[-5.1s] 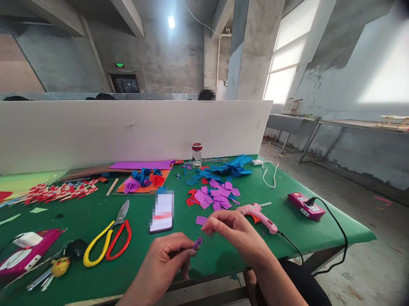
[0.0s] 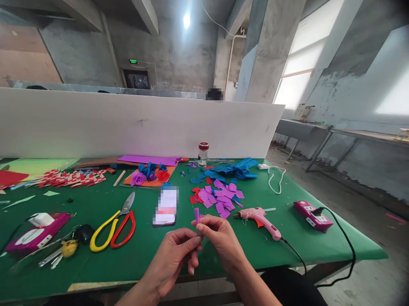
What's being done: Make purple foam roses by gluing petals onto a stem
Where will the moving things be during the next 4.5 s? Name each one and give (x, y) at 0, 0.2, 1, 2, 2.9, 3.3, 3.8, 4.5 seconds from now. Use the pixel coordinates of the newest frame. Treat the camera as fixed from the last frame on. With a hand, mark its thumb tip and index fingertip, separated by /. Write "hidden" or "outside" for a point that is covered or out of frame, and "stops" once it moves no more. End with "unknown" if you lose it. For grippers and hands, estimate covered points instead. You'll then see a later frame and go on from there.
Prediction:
purple foam rosebud on wire stem: (197, 218) (198, 218) (199, 221) (195, 214) (179, 217) (179, 218) (175, 212) (179, 218)
left hand: (203, 236)/(201, 246) (203, 236)/(200, 245) (205, 238)/(201, 245) (201, 234)/(200, 240) (187, 221)/(183, 228) (187, 223)/(186, 229) (184, 217)/(181, 223) (187, 220)/(185, 229)
right hand: (197, 226)/(196, 228) (196, 225)/(198, 231) (195, 231)/(197, 235) (197, 223)/(195, 222) (186, 236)/(184, 237) (187, 239)/(182, 243) (191, 229)/(187, 241) (189, 231)/(186, 240)

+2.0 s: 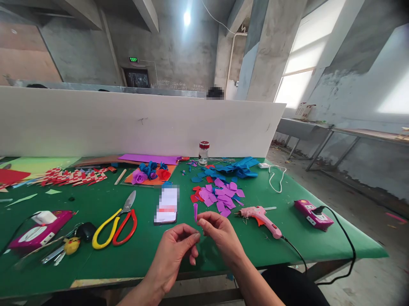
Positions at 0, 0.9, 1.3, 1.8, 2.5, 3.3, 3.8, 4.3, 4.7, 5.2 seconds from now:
purple foam rosebud on wire stem: (196, 212) (180, 215) (180, 216) (176, 210) (180, 216) (175, 210) (176, 212) (180, 216) stops
left hand: (202, 231)/(201, 237) (188, 219)/(184, 226) (188, 221)/(187, 227) (185, 215)/(182, 220) (188, 218)/(186, 227) (182, 213)/(181, 218) (184, 214)/(183, 220) (189, 219)/(187, 226) stops
right hand: (198, 221)/(196, 220) (187, 234)/(185, 234) (188, 237)/(183, 241) (192, 227)/(188, 238) (190, 228)/(187, 238) (183, 244)/(179, 242) (188, 233)/(182, 240) (189, 235)/(184, 238) stops

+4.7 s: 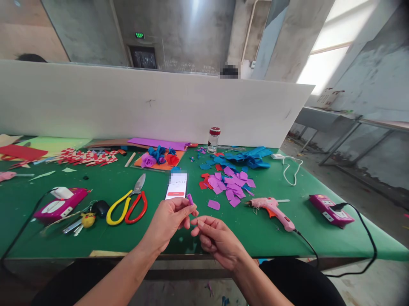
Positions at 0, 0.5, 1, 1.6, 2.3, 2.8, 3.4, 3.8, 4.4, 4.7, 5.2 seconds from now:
purple foam rosebud on wire stem: (190, 201) (191, 199) (211, 186) (213, 191) (219, 193) (227, 195) (220, 200) (220, 198) (226, 196) (224, 198) (222, 199)
left hand: (200, 205)/(197, 213) (199, 204)/(197, 211) (212, 214)/(215, 217) (217, 217)/(214, 225) (214, 220)/(211, 227) (211, 218)/(212, 219) (214, 219)/(213, 225) (214, 223)/(215, 226) (215, 223)/(219, 221) (214, 218)/(215, 218) (213, 218)/(216, 216)
right hand: (197, 221)/(192, 225) (197, 221)/(194, 223) (209, 207)/(208, 210) (212, 205)/(208, 204) (218, 200)/(215, 199) (221, 200)/(220, 207) (214, 207)/(216, 215) (214, 206)/(216, 214) (218, 202)/(221, 209) (218, 203)/(222, 210) (218, 202)/(219, 208)

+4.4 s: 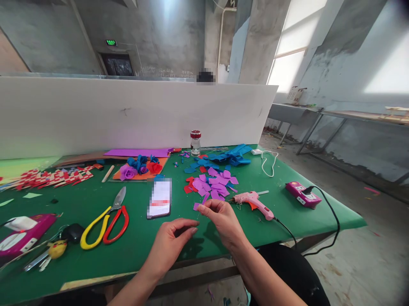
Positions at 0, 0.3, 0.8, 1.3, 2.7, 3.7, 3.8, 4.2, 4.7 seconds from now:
purple foam rosebud on wire stem: (205, 200) (204, 201) (202, 203) (202, 203) (212, 196) (197, 192) (197, 192) (191, 193) (191, 197)
left hand: (197, 229)/(202, 225) (196, 223)/(198, 223) (194, 223)/(199, 221) (195, 224)/(200, 223) (201, 232)/(206, 234) (201, 205)/(200, 210) (201, 205)/(200, 211) (195, 206)/(193, 210) (197, 210)/(193, 215)
right hand: (198, 207)/(202, 213) (197, 208)/(203, 214) (197, 207)/(200, 212) (196, 206)/(199, 213) (206, 200)/(207, 207) (198, 200)/(194, 203) (197, 200)/(194, 202) (199, 196)/(196, 200) (193, 203)/(193, 208)

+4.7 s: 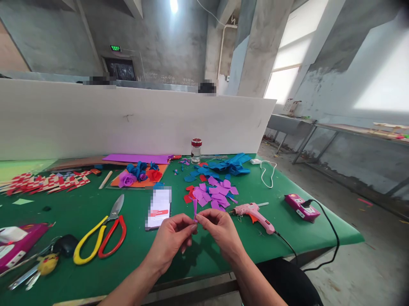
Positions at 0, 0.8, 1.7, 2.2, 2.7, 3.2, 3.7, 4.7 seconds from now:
purple foam rosebud on wire stem: (195, 209) (196, 211) (198, 210) (190, 214) stops
pink hot glue gun: (253, 212) (253, 212) (253, 212) (253, 212) (253, 212) (253, 212) (254, 212) (251, 201)
left hand: (201, 224)/(196, 229) (199, 224)/(195, 233) (199, 225)/(192, 234) (192, 219)/(191, 219) (190, 218)/(188, 222) (192, 223)/(191, 228) (192, 222)/(191, 226) (192, 220)/(188, 224)
right hand: (197, 216)/(197, 221) (189, 223)/(197, 219) (192, 219)/(190, 220) (188, 222)/(189, 229) (185, 228)/(188, 233) (192, 224)/(193, 225) (254, 211)/(254, 221) (254, 212)/(252, 205)

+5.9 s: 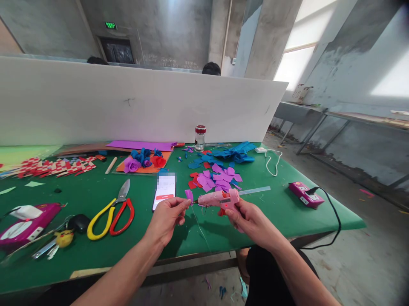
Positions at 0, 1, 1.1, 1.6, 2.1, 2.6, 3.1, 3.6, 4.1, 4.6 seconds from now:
purple foam rosebud on wire stem: (189, 196) (190, 197) (190, 197) (190, 196) (190, 196) (189, 196) (199, 204) (197, 201) (189, 195) (190, 195)
pink hot glue gun: (225, 200) (224, 200) (224, 200) (224, 201) (224, 199) (232, 196) (260, 187) (257, 193) stops
left hand: (194, 201)/(191, 205) (194, 200)/(191, 206) (194, 200)/(191, 206) (194, 200)/(191, 206) (195, 200)/(191, 207) (194, 200)/(191, 204) (203, 208)/(201, 213) (201, 206)/(199, 209) (192, 199)/(190, 203) (193, 199)/(191, 203)
right hand: (226, 210)/(223, 214) (226, 209)/(224, 216) (226, 209)/(225, 216) (226, 210)/(227, 217) (226, 209)/(227, 217) (234, 201)/(230, 209) (258, 189)/(263, 198) (259, 193)/(264, 197) (190, 211)/(194, 200) (191, 207)/(194, 205)

